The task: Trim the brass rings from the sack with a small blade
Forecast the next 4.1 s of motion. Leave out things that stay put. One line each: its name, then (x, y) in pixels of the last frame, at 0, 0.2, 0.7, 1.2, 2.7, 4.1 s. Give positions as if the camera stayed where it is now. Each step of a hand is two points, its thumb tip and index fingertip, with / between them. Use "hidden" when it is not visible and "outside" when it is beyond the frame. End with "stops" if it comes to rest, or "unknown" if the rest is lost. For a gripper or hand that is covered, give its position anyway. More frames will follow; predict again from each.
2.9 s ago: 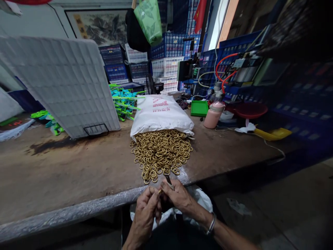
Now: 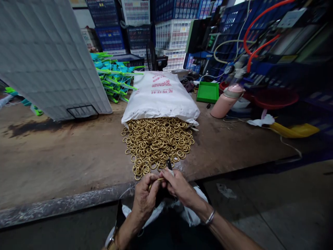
small blade with white-wrapped handle: (170, 169) (169, 173) (172, 172) (164, 181) (174, 170) (166, 171)
brass ring: hidden hidden hidden hidden (162, 174) (154, 179)
left hand: (159, 182)/(162, 181) (161, 179)/(162, 182) (159, 178)/(160, 186) (158, 177)/(158, 183) (155, 180)/(155, 182) (153, 180)/(154, 185)
right hand: (161, 171)/(162, 178) (161, 172)/(164, 180) (164, 171)/(165, 179) (168, 185)/(161, 183) (168, 172)/(168, 173) (157, 173)/(160, 182)

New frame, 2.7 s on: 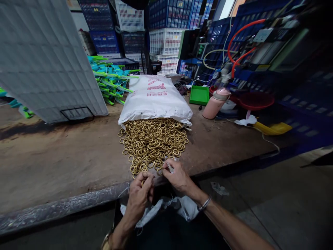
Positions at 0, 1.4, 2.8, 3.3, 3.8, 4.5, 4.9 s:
small blade with white-wrapped handle: (170, 167) (163, 168) (159, 173) (158, 174) (141, 169) (144, 167) (153, 162)
handful of brass rings: hidden hidden hidden hidden (128, 202) (133, 193) (134, 190)
brass ring: (160, 172) (152, 177) (148, 181) (150, 184) hidden hidden hidden
left hand: (153, 177)/(153, 179) (151, 176)/(153, 182) (147, 181)/(148, 188) (146, 185)/(148, 191) (132, 186)/(135, 184) (136, 174)/(137, 182) (144, 171)/(144, 170)
right hand: (165, 169)/(165, 171) (155, 171)/(157, 179) (167, 178)/(158, 174) (164, 179)/(157, 176) (146, 171)/(142, 164) (149, 169)/(145, 166) (147, 164)/(146, 167)

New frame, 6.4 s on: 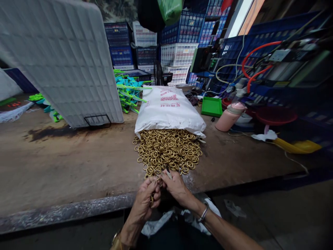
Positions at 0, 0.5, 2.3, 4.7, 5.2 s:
small blade with white-wrapped handle: (169, 173) (163, 182) (184, 215) (187, 216) (187, 214)
left hand: (158, 180)/(157, 183) (157, 179)/(155, 183) (170, 219)/(170, 214) unknown
right hand: (162, 173)/(164, 182) (168, 186)/(161, 184) (188, 220)/(184, 219) (187, 219)/(185, 223) (186, 217)/(187, 223)

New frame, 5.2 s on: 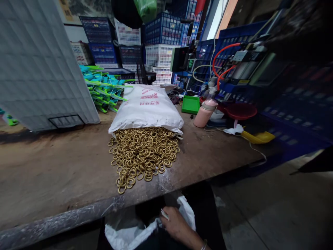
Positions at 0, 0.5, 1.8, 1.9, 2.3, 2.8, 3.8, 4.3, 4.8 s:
small blade with white-wrapped handle: (164, 214) (179, 184) (160, 186) (159, 187) (154, 189) (151, 192) (148, 199) (147, 184) (154, 182)
brass ring: hidden hidden (149, 185) (148, 189) (144, 192) hidden hidden hidden hidden
right hand: (163, 218)/(164, 223) (174, 185)/(169, 178) (153, 184)/(153, 190) (151, 186)/(151, 193) (147, 188)/(148, 195) (144, 192)/(147, 199) (158, 200)/(151, 196) (152, 186)/(148, 176) (147, 181)/(148, 186)

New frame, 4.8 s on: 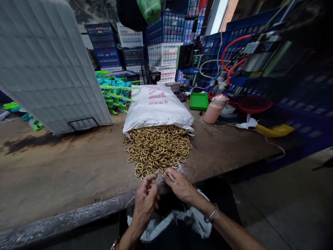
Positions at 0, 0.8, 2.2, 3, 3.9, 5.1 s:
small blade with white-wrapped handle: (171, 176) (168, 177) (164, 179) (158, 174) (164, 178) (154, 180)
brass ring: hidden (159, 185) (161, 197) hidden hidden hidden
left hand: (158, 183)/(157, 178) (159, 184)/(157, 188) (159, 198)/(159, 204) (146, 187)/(148, 191) (155, 182)/(157, 193) (141, 190)/(142, 188)
right hand: (164, 176)/(165, 181) (161, 182)/(162, 187) (169, 185)/(164, 182) (158, 178)/(155, 175) (158, 177)/(160, 183) (157, 182)/(155, 177)

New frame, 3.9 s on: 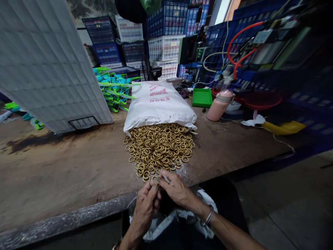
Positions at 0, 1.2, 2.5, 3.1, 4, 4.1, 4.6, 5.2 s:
small blade with white-wrapped handle: (166, 178) (156, 180) (164, 182) (162, 186) (152, 172) (153, 172) (157, 178) (163, 172)
left hand: (157, 183)/(159, 194) (142, 191)/(144, 189) (155, 186)/(157, 193) (155, 184)/(155, 190) (141, 190)/(144, 189) (140, 188)/(143, 190) (150, 176)/(151, 180) (153, 176)/(155, 183)
right hand: (160, 178)/(162, 184) (159, 182)/(157, 177) (156, 181)/(158, 188) (165, 191)/(159, 191) (157, 174)/(154, 170) (158, 174)/(155, 170) (158, 180)/(153, 178) (156, 171)/(159, 178)

